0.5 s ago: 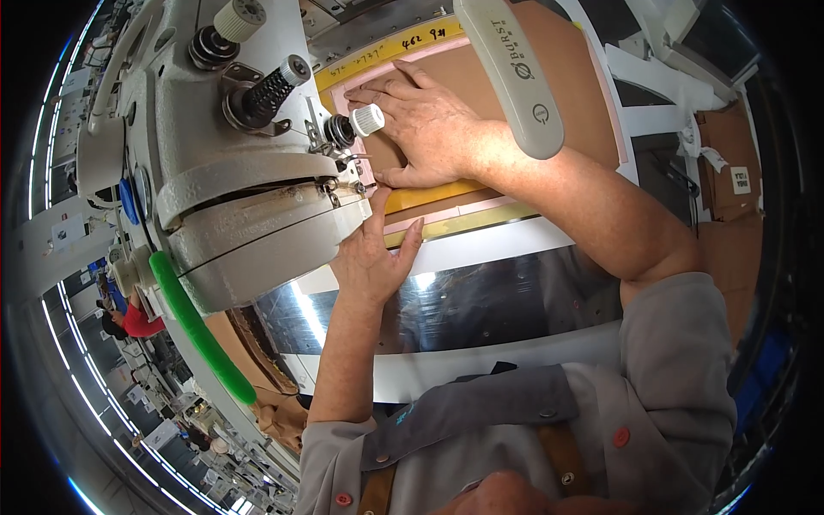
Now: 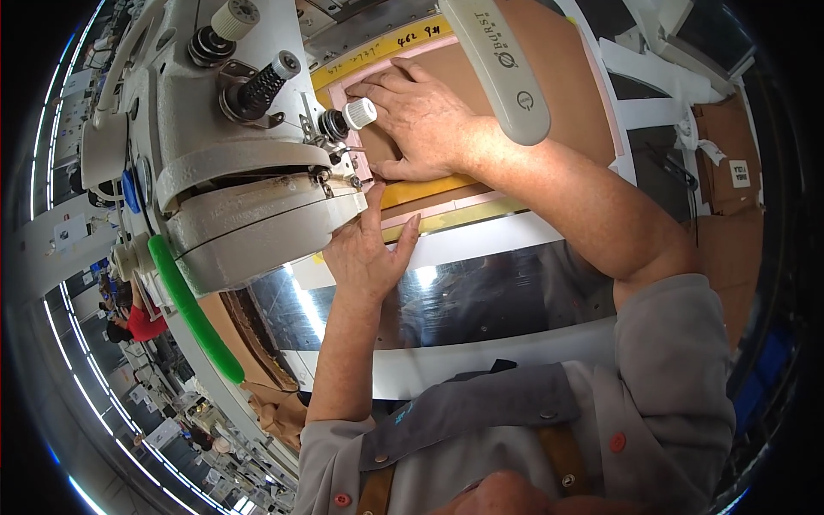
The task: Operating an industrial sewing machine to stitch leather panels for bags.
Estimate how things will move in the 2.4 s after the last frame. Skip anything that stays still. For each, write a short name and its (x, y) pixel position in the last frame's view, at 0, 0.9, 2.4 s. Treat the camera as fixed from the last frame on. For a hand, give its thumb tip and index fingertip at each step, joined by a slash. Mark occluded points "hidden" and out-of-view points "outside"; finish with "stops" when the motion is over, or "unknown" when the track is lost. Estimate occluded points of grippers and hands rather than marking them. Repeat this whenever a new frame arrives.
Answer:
yellow sewing template with brown leather panel: (452, 130) (449, 122) (438, 117)
left hand: (411, 216)/(379, 180) (451, 232)/(419, 183) (458, 212)/(395, 170)

